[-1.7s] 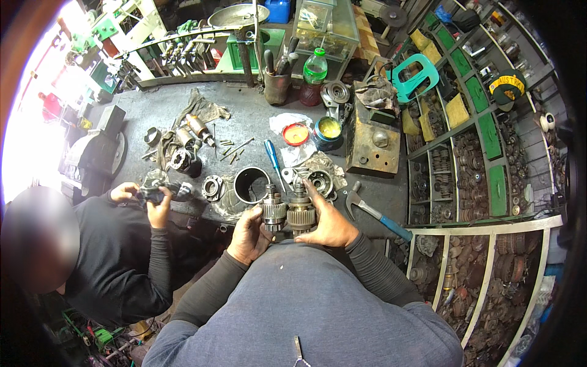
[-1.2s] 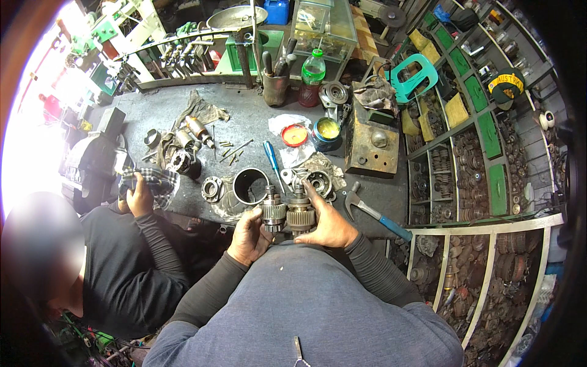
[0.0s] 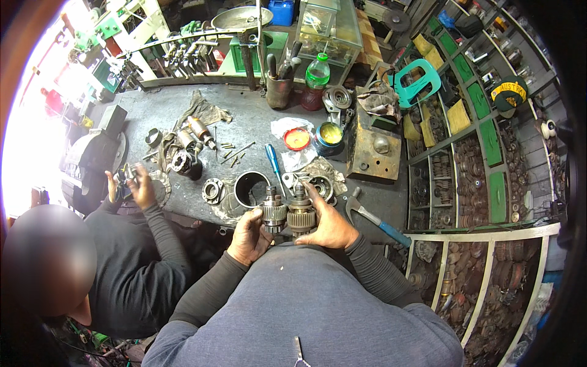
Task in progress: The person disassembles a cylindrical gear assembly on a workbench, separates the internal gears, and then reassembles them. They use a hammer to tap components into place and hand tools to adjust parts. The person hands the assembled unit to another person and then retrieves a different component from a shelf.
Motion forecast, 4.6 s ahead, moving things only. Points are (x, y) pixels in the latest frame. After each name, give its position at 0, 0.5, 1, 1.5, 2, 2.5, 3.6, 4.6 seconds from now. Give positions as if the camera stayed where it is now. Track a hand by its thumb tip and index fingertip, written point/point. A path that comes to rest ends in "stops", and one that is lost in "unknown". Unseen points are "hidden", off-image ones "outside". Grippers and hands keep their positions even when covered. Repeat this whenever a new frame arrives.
shiny silver gear assembly: (274, 213) (274, 212) (275, 212) (276, 212) (298, 225) (292, 228) stops
worn brownish gear assembly: (301, 214) (300, 214) (301, 214) (301, 214) (318, 227) (309, 235) (319, 215) (331, 215)
left hand: (258, 210)/(275, 201) (257, 210)/(275, 202) (258, 209)/(274, 203) (261, 208)/(278, 201) (303, 241)/(297, 213) (294, 237)/(285, 214) (284, 240)/(276, 214) (273, 246)/(264, 229)
right hand: (297, 243)/(306, 179) (296, 242)/(307, 181) (296, 243)/(308, 180) (296, 232)/(303, 185) (310, 243)/(316, 207) (302, 249)/(309, 224) (308, 227)/(327, 205) (323, 221)/(325, 206)

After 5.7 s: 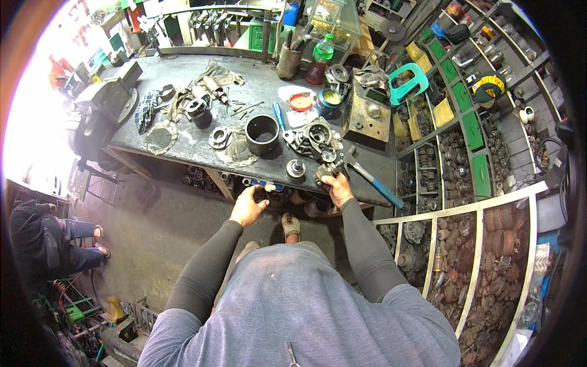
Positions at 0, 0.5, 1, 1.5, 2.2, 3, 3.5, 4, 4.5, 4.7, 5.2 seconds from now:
worn brownish gear assembly: (327, 173) (327, 174) (327, 174) (325, 174) (318, 175) (318, 178) (303, 201) (306, 209) stops
left hand: (267, 202)/(260, 187) (268, 204)/(260, 189) (269, 204)/(260, 189) (268, 206)/(259, 189) (265, 206)/(257, 191) (265, 208)/(258, 194) (304, 220)/(300, 187) (305, 229)/(306, 195) (300, 229)/(305, 195) (302, 230)/(307, 196) (305, 231)/(309, 197)
right hand: (322, 177)/(322, 166) (324, 177)/(322, 166) (321, 177)/(321, 167) (320, 177)/(320, 168) (309, 184)/(317, 171) (309, 186)/(317, 173) (297, 212)/(302, 193) (312, 218)/(309, 202) (318, 218)/(313, 201) (316, 222)/(312, 203) (319, 219)/(314, 207)

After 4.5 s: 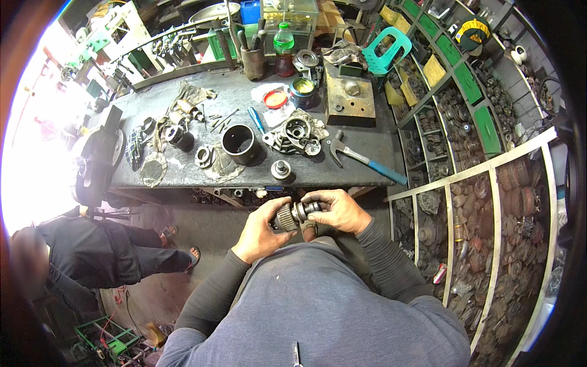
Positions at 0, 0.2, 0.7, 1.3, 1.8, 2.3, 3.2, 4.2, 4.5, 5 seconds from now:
shiny silver gear assembly: (281, 170) (281, 170) (281, 170) (281, 170) (281, 170) (275, 172) (341, 184) stops
worn brownish gear assembly: (293, 215) (295, 215) (297, 215) (295, 207) (356, 200) (379, 177) (354, 179) stops
left hand: (293, 232)/(290, 197) (295, 233)/(292, 198) (298, 234)/(295, 198) (303, 225)/(292, 194) (280, 188)/(260, 165) (280, 183)/(264, 171) (341, 194)/(330, 183) (337, 188)/(335, 183) stops
right hand: (309, 218)/(301, 201) (308, 222)/(302, 203) (310, 219)/(303, 206) (302, 219)/(296, 200) (365, 194)/(349, 195) (379, 180)/(372, 171) (356, 178)/(343, 175) (356, 172)/(346, 179) stops

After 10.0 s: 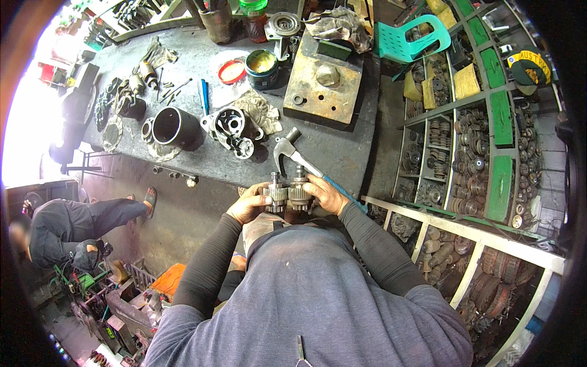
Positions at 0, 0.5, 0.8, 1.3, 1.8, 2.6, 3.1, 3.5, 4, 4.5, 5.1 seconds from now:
shiny silver gear assembly: (277, 194) (276, 194) (266, 191) (223, 165) stops
worn brownish gear assembly: (298, 192) (299, 192) (303, 194) (320, 166) (337, 158) (292, 198) (327, 150) (322, 143) (308, 148) (285, 189) (285, 214)
left hand: (270, 199)/(282, 186) (271, 199)/(283, 186) (269, 203)/(268, 181) (236, 172)/(216, 155) (287, 204)/(274, 171) (302, 215)/(288, 179) (321, 164)/(321, 136) (320, 159)/(320, 126) (309, 169)/(304, 134) (285, 205)/(277, 176) (289, 236)/(285, 201)
right hand: (303, 184)/(296, 184) (303, 186)/(297, 183) (297, 206)/(300, 183) (311, 178)/(323, 150) (326, 168)/(339, 150) (310, 200)/(307, 178) (349, 190)/(355, 176) (359, 199)/(366, 186) (358, 201)/(364, 188) (331, 204)/(335, 187) (297, 221)/(293, 203)

